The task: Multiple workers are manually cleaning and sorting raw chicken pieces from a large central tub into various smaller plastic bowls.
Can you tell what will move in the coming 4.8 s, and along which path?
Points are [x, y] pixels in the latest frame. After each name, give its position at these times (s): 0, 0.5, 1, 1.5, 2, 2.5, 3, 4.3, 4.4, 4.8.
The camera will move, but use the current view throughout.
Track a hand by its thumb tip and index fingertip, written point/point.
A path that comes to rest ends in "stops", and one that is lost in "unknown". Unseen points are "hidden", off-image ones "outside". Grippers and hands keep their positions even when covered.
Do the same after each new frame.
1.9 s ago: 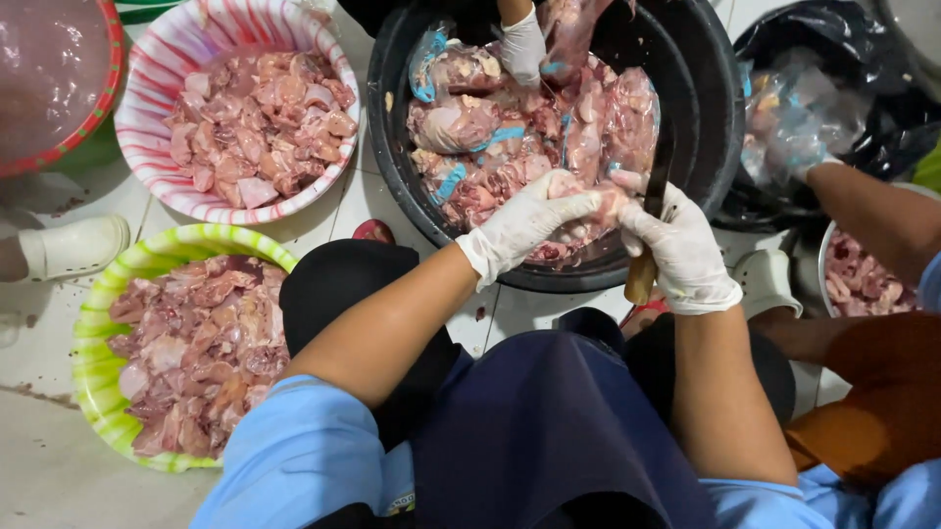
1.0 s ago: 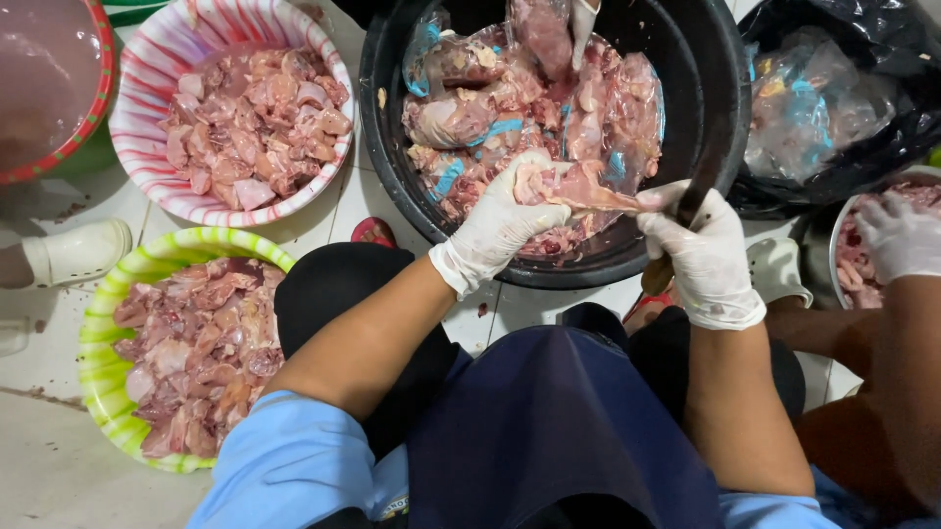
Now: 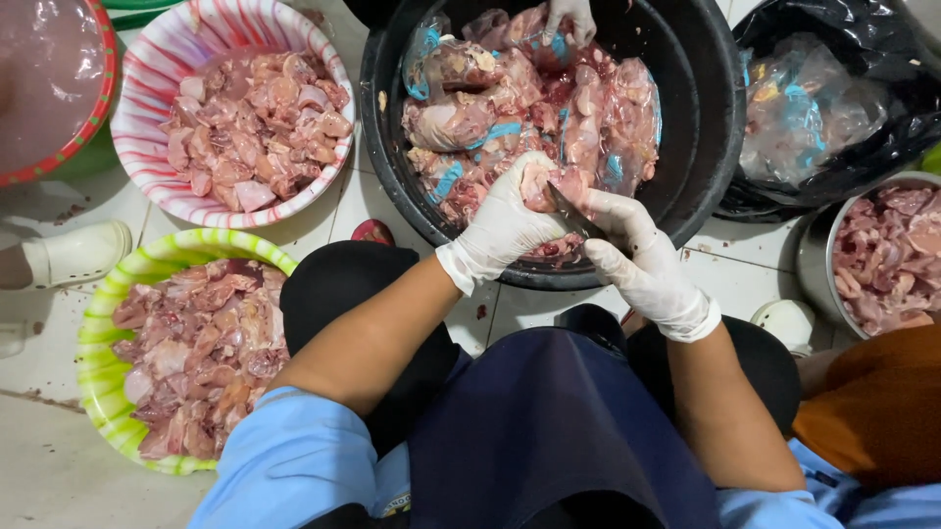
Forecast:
wooden-handled knife: [595, 235] [621, 223] [588, 216] [609, 214] [589, 210] [602, 211] [591, 187] [676, 173] [677, 172] [688, 179]
raw chicken piece: [550, 187] [556, 179] [550, 178] [554, 171] [545, 168] [557, 157] [548, 151] [555, 132] [557, 131] [527, 115]
left hand: [585, 214]/[552, 190] [566, 210]/[560, 172] [569, 218]/[557, 178] [581, 196]/[562, 166] [579, 199]/[565, 160] [609, 194]/[597, 127] [571, 168]/[563, 142] [597, 143]/[571, 112] [596, 142]/[573, 110] [525, 101]/[545, 82]
right hand: [592, 247]/[586, 197] [616, 205]/[608, 183] [582, 222]/[584, 190] [608, 199]/[591, 181] [584, 210]/[589, 173] [596, 203]/[593, 171] [579, 186]/[587, 152] [689, 130]/[693, 111] [689, 131]/[694, 114] [707, 133]/[705, 123]

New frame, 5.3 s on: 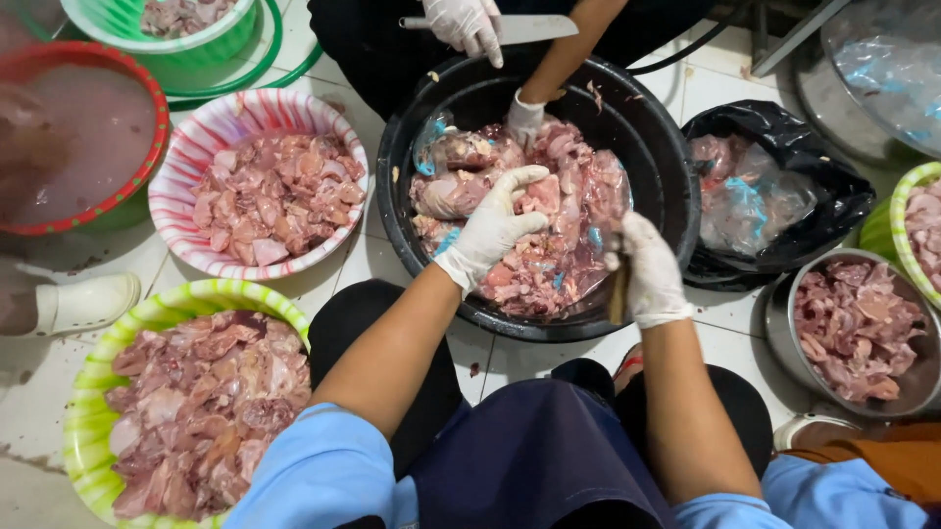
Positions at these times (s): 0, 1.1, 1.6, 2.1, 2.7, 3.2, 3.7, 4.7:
wooden-handled knife: [622, 257] [769, 265] [782, 257] [724, 259] [623, 243] [626, 241] [620, 251] [617, 247]
raw chicken piece: hidden hidden hidden [522, 230] [583, 231] [600, 209] [598, 219] [587, 219]
left hand: [544, 223]/[537, 169] [506, 243]/[506, 246] [508, 272]/[507, 268] [512, 227]/[514, 233] [568, 208]/[564, 214] [560, 233]/[562, 181] [560, 225]/[561, 216] [578, 235]/[582, 210]
right hand: [618, 212]/[614, 211] [790, 252]/[767, 238] [800, 246]/[778, 237] [734, 231]/[712, 223] [598, 224]/[602, 214] [618, 198]/[617, 217] [638, 196]/[612, 223] [577, 244]/[591, 224]

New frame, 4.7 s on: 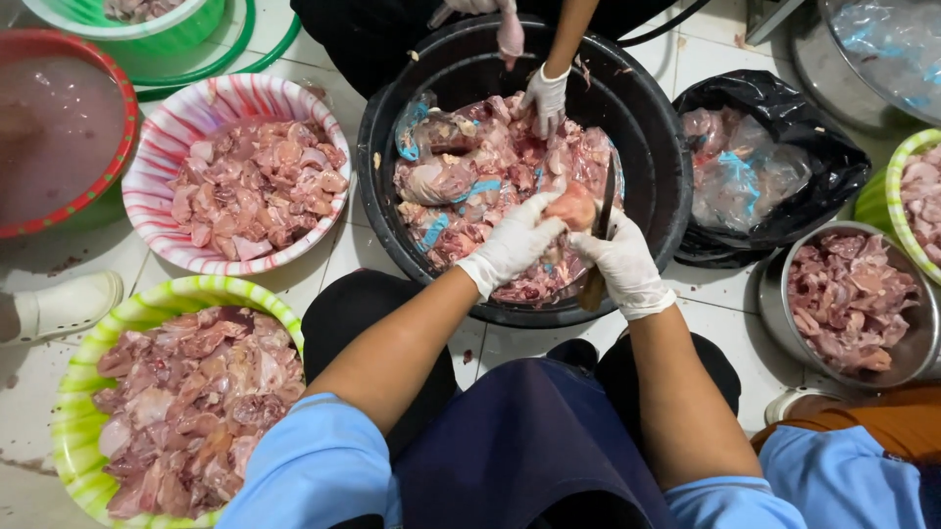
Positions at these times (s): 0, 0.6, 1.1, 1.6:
wooden-handled knife: [601, 235] [625, 232] [607, 241] [581, 244]
raw chicken piece: [570, 207] [577, 222] [546, 195] [539, 188]
left hand: [562, 224]/[565, 197] [578, 254]/[577, 233] [541, 167]/[541, 179] [537, 190]/[543, 188]
right hand: [561, 233]/[574, 212] [590, 227]/[599, 189] [620, 203]/[584, 183] [579, 219]/[561, 199]

